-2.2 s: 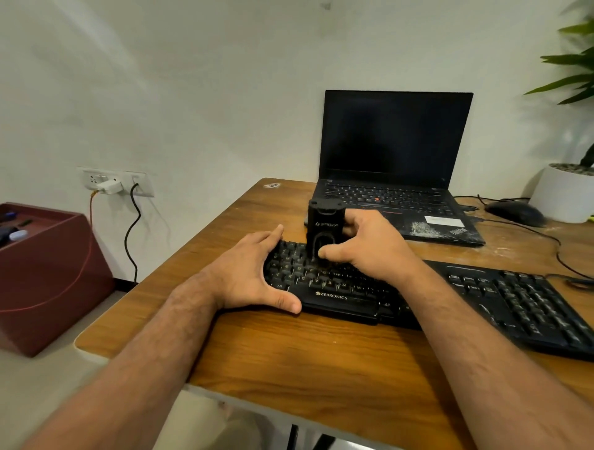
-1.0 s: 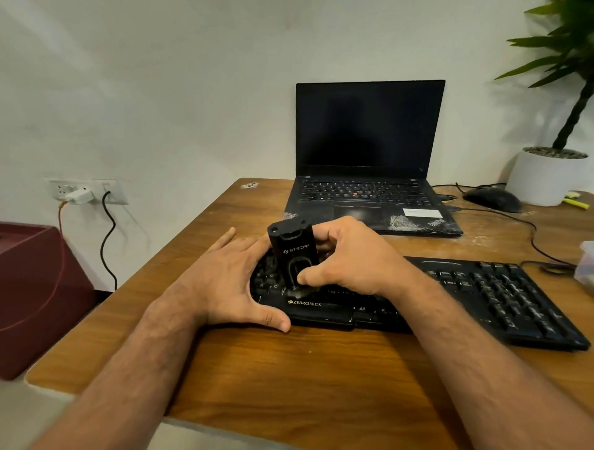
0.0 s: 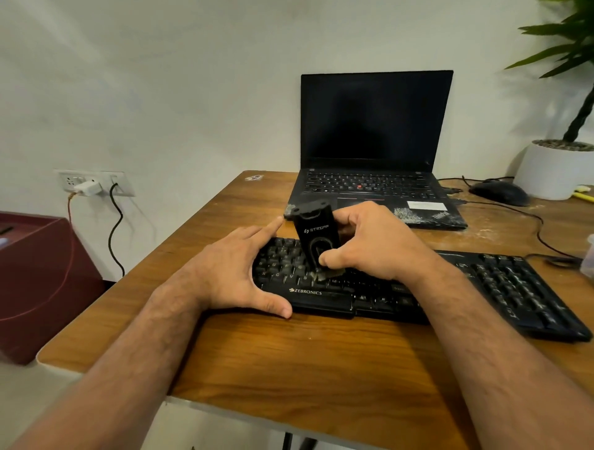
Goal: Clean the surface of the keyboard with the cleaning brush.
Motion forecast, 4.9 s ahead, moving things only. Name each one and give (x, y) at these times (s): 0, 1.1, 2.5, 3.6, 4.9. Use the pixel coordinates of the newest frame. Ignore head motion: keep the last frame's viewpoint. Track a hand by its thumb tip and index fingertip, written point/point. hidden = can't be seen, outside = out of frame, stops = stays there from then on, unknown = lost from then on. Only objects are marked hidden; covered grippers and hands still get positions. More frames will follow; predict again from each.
black cleaning brush: (318, 238) (301, 239) (310, 217) (336, 212) (303, 232)
left hand: (292, 309)/(284, 214) (290, 314)/(286, 220) (295, 298)/(289, 220) (299, 309)/(292, 230) (299, 307)/(293, 243)
right hand: (321, 260)/(309, 234) (298, 261)/(290, 231) (304, 237)/(303, 210) (328, 234)/(328, 207) (300, 254)/(293, 221)

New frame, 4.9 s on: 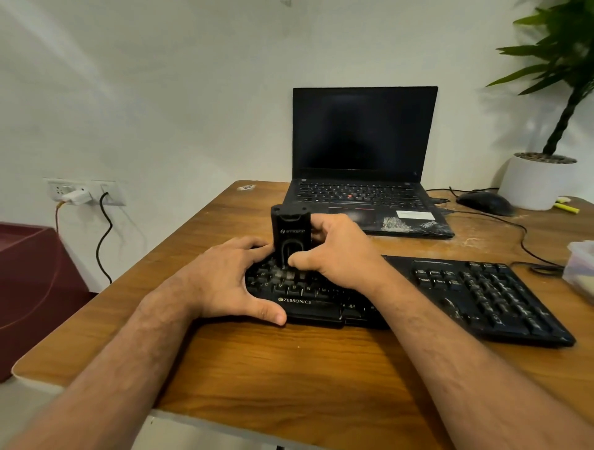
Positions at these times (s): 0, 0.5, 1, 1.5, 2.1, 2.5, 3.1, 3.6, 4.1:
black cleaning brush: (292, 238) (307, 227) (313, 223) (323, 216) (340, 221) (354, 219) (299, 248) (306, 231) (285, 245)
left hand: (288, 314)/(284, 250) (287, 316)/(280, 239) (286, 317)/(281, 239) (291, 320)/(288, 230) (303, 330)/(304, 226) (305, 328)/(301, 230) (308, 326)/(312, 252) (307, 327)/(311, 253) (291, 323)/(307, 245)
right hand: (290, 261)/(283, 228) (301, 246)/(300, 217) (309, 241)/(309, 214) (318, 237)/(320, 213) (338, 242)/(337, 219) (346, 238)/(349, 213) (300, 269)/(295, 238) (303, 251)/(300, 223) (282, 267)/(276, 230)

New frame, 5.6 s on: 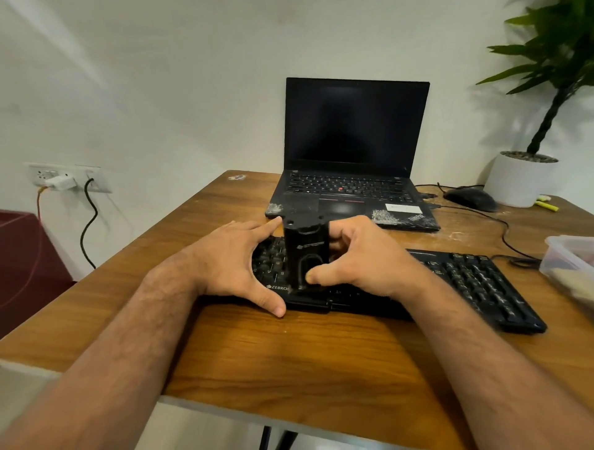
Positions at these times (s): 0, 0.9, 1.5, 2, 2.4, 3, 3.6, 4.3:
black cleaning brush: (307, 253) (316, 217) (318, 217) (337, 210) (345, 215) (364, 213) (367, 213) (328, 219)
left hand: (284, 314)/(292, 226) (296, 310)/(292, 211) (300, 312)/(292, 210) (302, 313)/(294, 210) (309, 307)/(299, 214) stops
right hand: (310, 277)/(294, 248) (307, 239)/(306, 208) (313, 238)/(313, 206) (327, 229)/(332, 202) (336, 232)/(341, 207) (354, 229)/(360, 205) (357, 229)/(362, 207) (321, 239)/(321, 210)

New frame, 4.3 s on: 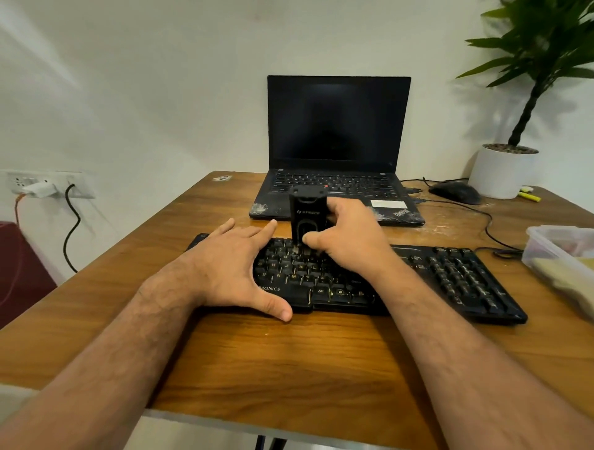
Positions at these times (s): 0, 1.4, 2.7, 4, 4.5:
black cleaning brush: (309, 218) (300, 209) (326, 213) (337, 210) (299, 238)
right hand: (303, 238)/(302, 209) (292, 232)/(292, 204) (317, 233)/(320, 208) (326, 229)/(328, 202) (299, 265)/(285, 230)

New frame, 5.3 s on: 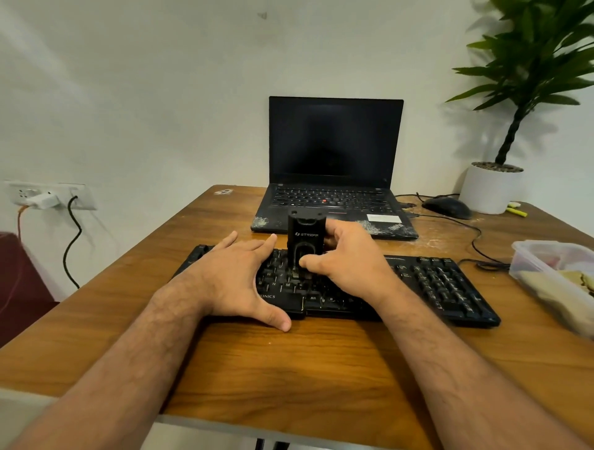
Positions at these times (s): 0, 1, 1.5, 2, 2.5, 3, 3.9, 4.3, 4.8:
black cleaning brush: (306, 242) (309, 257) (317, 260) (326, 258) (348, 264) (336, 255) (316, 249) (332, 232) (339, 238)
left hand: (291, 323)/(280, 231) (291, 319)/(282, 236) (291, 320)/(278, 232) (291, 318)/(277, 231) (292, 320)/(278, 233) (301, 316)/(287, 232) (313, 316)/(300, 234) (312, 319)/(294, 228) (313, 314)/(294, 229)
right hand: (297, 260)/(294, 228) (304, 281)/(296, 237) (314, 286)/(301, 247) (319, 283)/(311, 245) (346, 290)/(334, 262) (330, 280)/(325, 246) (309, 268)/(306, 238) (321, 250)/(323, 221) (331, 260)/(330, 232)

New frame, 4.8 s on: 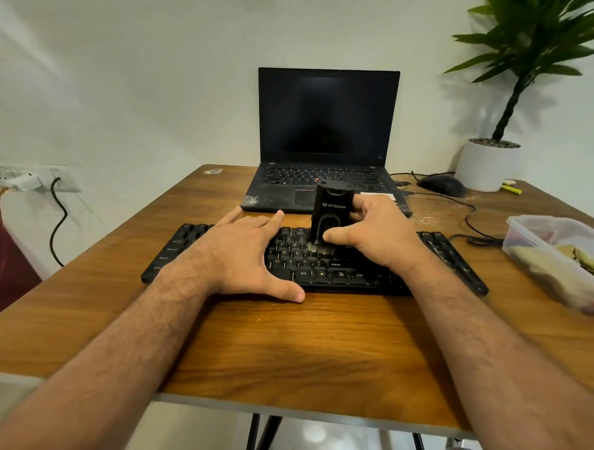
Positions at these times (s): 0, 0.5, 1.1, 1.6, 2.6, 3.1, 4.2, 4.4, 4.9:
black cleaning brush: (331, 214) (340, 210) (352, 213) (364, 222) (346, 212) (346, 215) (349, 234) (355, 234) (345, 224)
left hand: (304, 291)/(285, 207) (325, 278)/(305, 203) (330, 295)/(314, 223) (331, 294)/(320, 230) (322, 294)/(316, 227) (323, 292)/(316, 226) (321, 295)/(322, 233) (321, 292)/(315, 227) (321, 300)/(320, 232)
right hand: (323, 237)/(322, 208) (330, 232)/(334, 201) (345, 233)/(345, 204) (360, 247)/(352, 216) (336, 231)/(338, 202) (334, 237)/(333, 211) (353, 262)/(336, 227) (360, 263)/(341, 227) (341, 248)/(334, 216)

